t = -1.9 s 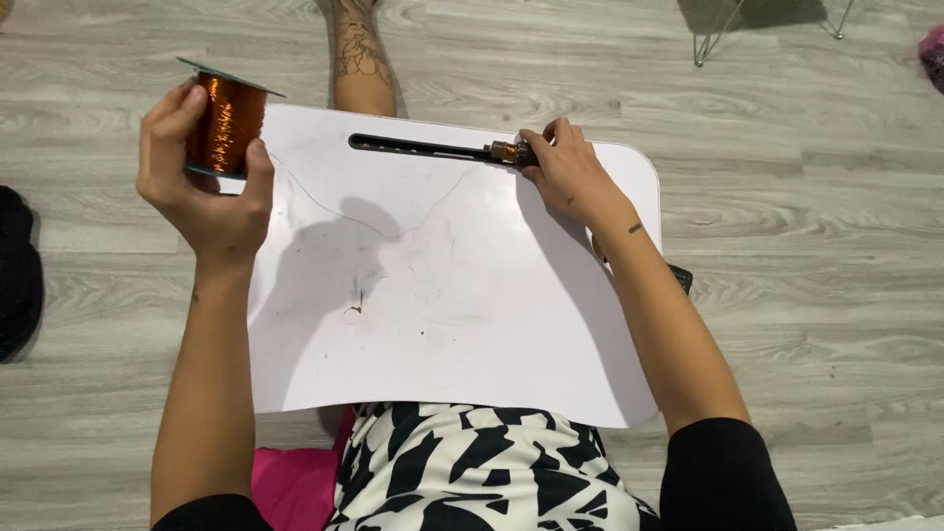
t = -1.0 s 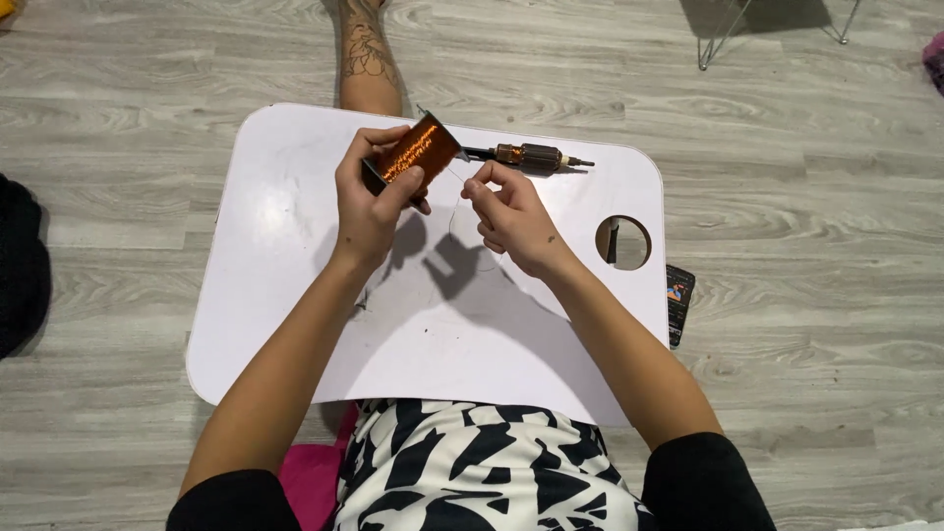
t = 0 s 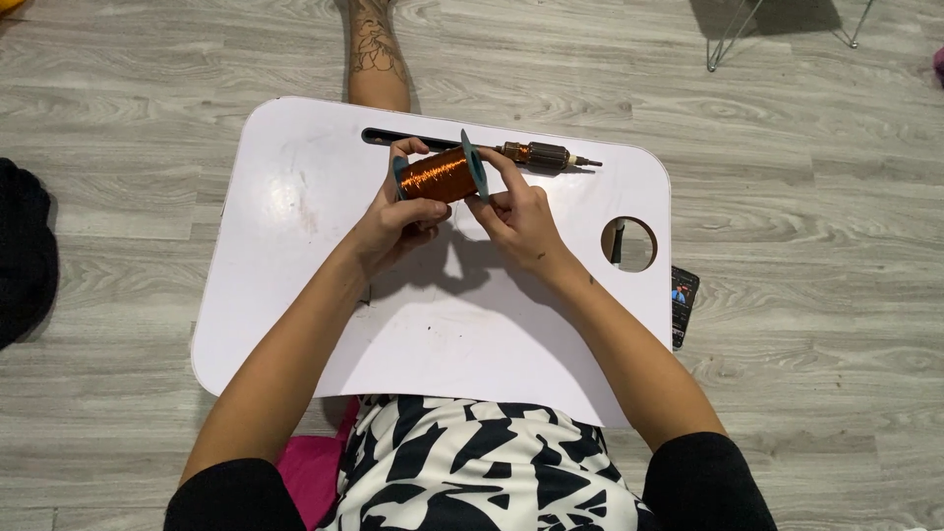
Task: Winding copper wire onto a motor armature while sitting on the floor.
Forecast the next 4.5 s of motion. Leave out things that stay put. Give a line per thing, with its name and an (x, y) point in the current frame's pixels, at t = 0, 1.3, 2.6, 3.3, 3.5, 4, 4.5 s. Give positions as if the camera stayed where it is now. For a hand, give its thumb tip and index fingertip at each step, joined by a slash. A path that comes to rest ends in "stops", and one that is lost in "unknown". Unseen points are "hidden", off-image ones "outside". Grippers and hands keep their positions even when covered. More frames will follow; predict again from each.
teal spool of copper wire: (441, 176) (435, 223) (449, 230) (446, 180) stops
left hand: (442, 208)/(422, 154) (438, 235)/(428, 202) (456, 239)/(448, 202) (454, 195)/(437, 168) (449, 195)/(438, 164) (438, 205)/(446, 165) (426, 196)/(447, 168)
right hand: (470, 197)/(473, 150) (476, 189)/(481, 192) (472, 203)/(470, 198) (467, 194)/(456, 170) (467, 192)/(454, 168) (466, 194)/(455, 170) (529, 161)/(513, 129)

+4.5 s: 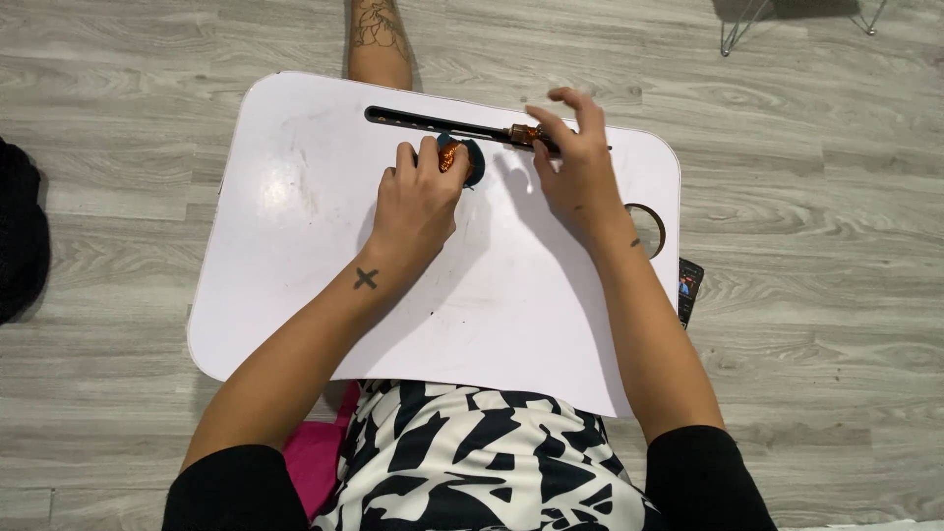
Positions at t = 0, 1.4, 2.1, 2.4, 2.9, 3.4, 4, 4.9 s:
teal spool of copper wire: (447, 162) (355, 90) (307, 70) (291, 64) (287, 66) (269, 59) (255, 60) (203, 58)
motor armature: (550, 140) (566, 125) (573, 124) (560, 149) (583, 116) (596, 133) (614, 106) (640, 118)
left hand: (430, 180)/(453, 151) (359, 112)/(364, 71) (316, 96)/(309, 46) (302, 90)/(290, 39) (299, 89)/(287, 42) (283, 86)/(266, 34) (270, 83)/(248, 33) (222, 72)/(185, 30)
right hand: (538, 145)/(524, 111) (568, 131)/(551, 111) (576, 126)/(557, 120) (550, 159)/(553, 137) (579, 119)/(577, 104) (601, 146)/(578, 124) (624, 103)/(610, 89) (662, 110)/(630, 101)

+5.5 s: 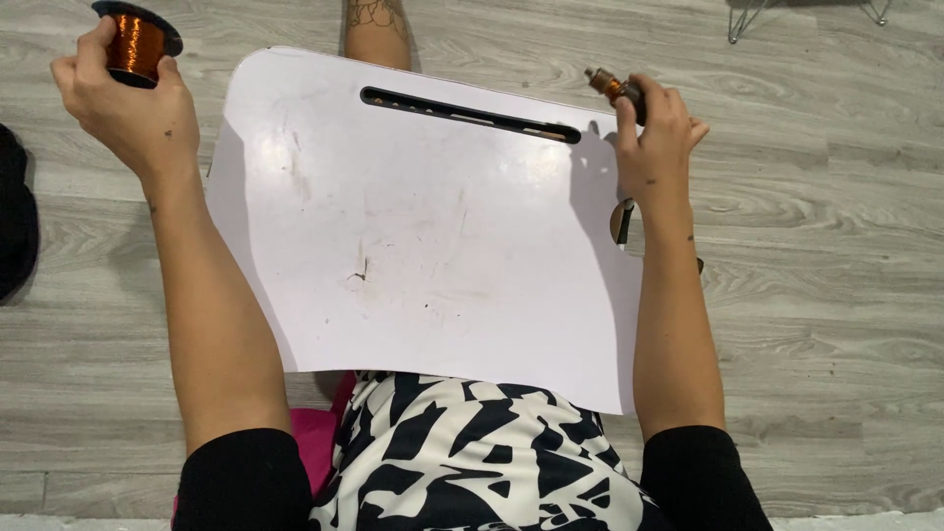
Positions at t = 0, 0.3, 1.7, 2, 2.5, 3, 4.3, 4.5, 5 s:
teal spool of copper wire: (136, 47) (124, 49) (88, 25) (188, 22) (418, 91) (428, 114) (442, 158) (425, 136) (444, 183)
motor armature: (627, 97) (648, 108) (563, 117) (555, 120) stops
left hand: (159, 60)/(112, 22) (151, 61)/(97, 29) (99, 15)/outside (214, 21)/outside (424, 105)/(439, 75) (444, 139)/(429, 79) (414, 140)/(421, 130) (394, 120)/(406, 108) (429, 155)/(453, 149)
right hand: (622, 101)/(631, 77) (667, 106)/(636, 91) (546, 125)/(560, 100) (545, 136)/(552, 102) (472, 179)/(449, 159) (489, 155)/(490, 163) (459, 204)/(457, 203) (458, 199)/(456, 194) (490, 174)/(489, 169)

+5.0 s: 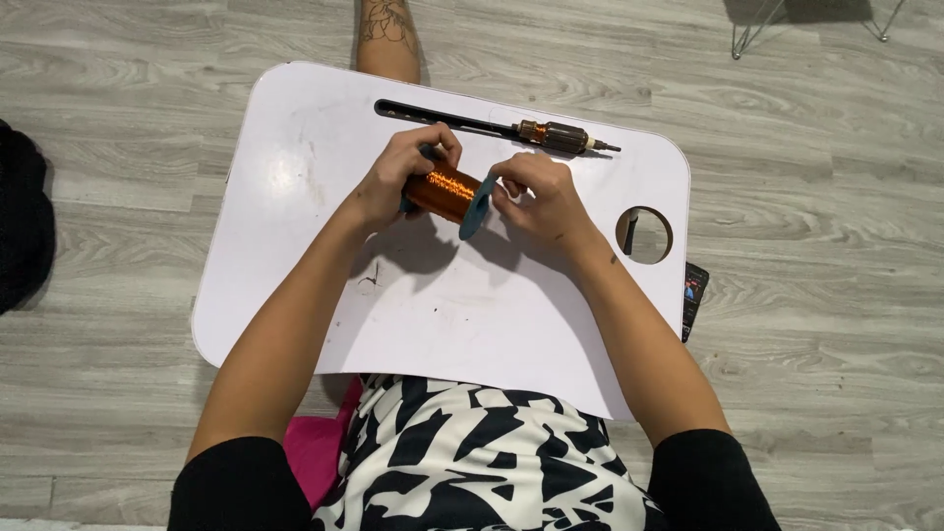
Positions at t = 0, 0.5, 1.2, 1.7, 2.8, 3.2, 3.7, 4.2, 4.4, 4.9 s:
teal spool of copper wire: (445, 193) (468, 189) (447, 156) (452, 149) (447, 167) (465, 207) (469, 187) (476, 186) (478, 188) (474, 173)
left hand: (432, 166)/(455, 160) (464, 179)/(455, 166) (457, 153)/(431, 135) (455, 145)/(457, 130) (457, 197)/(459, 136) (451, 235)/(471, 192) (472, 193)/(471, 174) (460, 204)/(491, 164) (466, 195)/(495, 165) (484, 180)/(494, 153)
right hand: (491, 184)/(490, 180) (485, 184)/(490, 188) (464, 197)/(471, 201) (471, 194)/(476, 194) (487, 184)/(485, 173) (489, 174)/(487, 170) (495, 165)/(495, 165) (499, 160)/(497, 157) (502, 157)/(498, 153) (509, 155)/(501, 148)

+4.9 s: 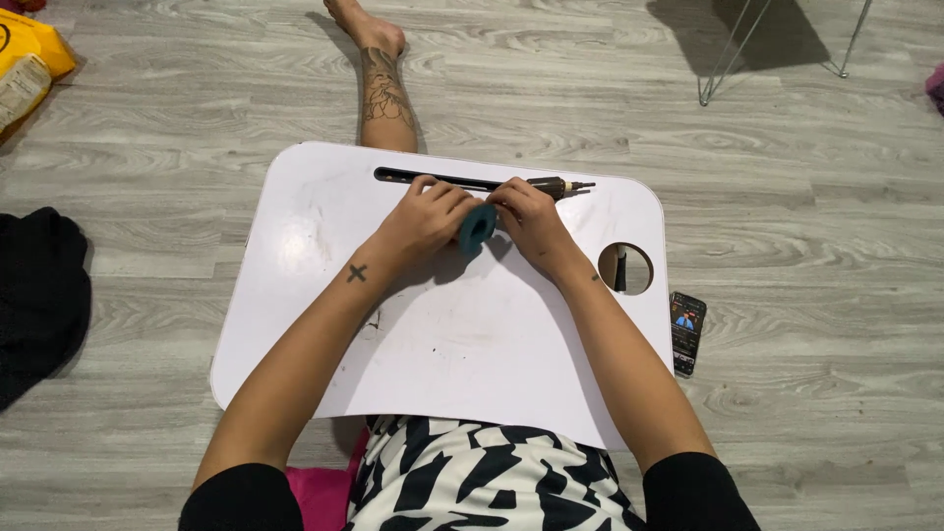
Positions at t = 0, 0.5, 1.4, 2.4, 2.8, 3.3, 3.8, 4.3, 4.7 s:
teal spool of copper wire: (465, 223) (455, 201) (457, 195) (445, 199) (439, 194) stops
left hand: (473, 227)/(480, 204) (479, 223)/(453, 189) (469, 218)/(446, 155) (468, 208)/(438, 157) (462, 203)/(432, 153) (462, 204)/(430, 151) (463, 204)/(433, 152) (462, 203)/(434, 154) (459, 204)/(432, 160)
right hand: (495, 204)/(487, 199) (489, 203)/(487, 198) (480, 202)/(485, 198) (709, 322)/(708, 293) (696, 325)/(694, 293) (690, 328)/(686, 296) (695, 314)/(697, 280) (693, 350)/(700, 321) (682, 333)/(694, 303)

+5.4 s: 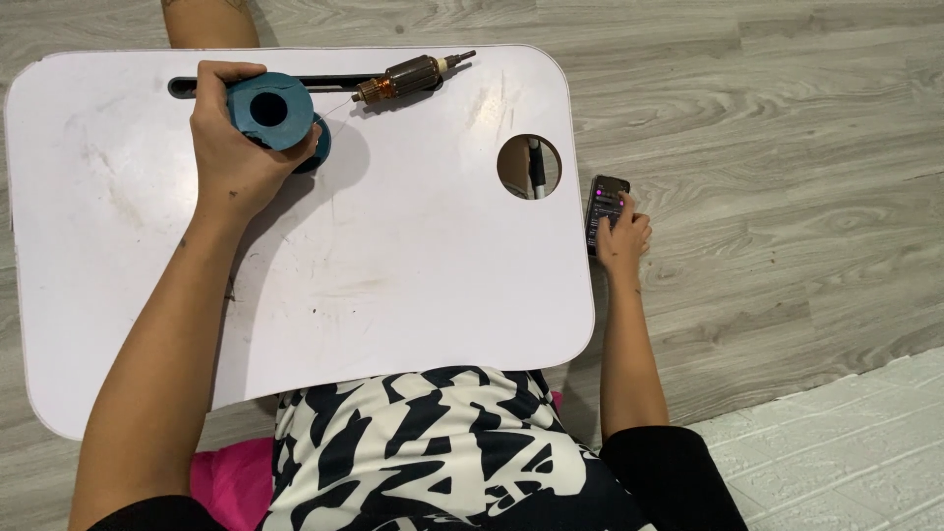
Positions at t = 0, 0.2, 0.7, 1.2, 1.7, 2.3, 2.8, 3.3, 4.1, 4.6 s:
teal spool of copper wire: (277, 119) (279, 121) (284, 122) (285, 118) (280, 122) (287, 124) stops
smartphone: (606, 217) (607, 217) (607, 222) (720, 170) (365, 167) (244, 236) (277, 236) (270, 242) (265, 244) (263, 245)
left hand: (319, 133)/(255, 71) (320, 131)/(259, 73) (326, 136)/(265, 74) (325, 134)/(265, 71) (324, 141)/(260, 74) (330, 144)/(272, 76) (331, 147)/(276, 75) (334, 151)/(278, 74) stops
right hand: (604, 222)/(622, 193) (598, 223)/(621, 195) (581, 222)/(630, 211) (767, 167)/(731, 141) (482, 141)/(456, 96) (383, 188)/(347, 146) (385, 188)/(357, 155) (382, 191)/(350, 163) stops

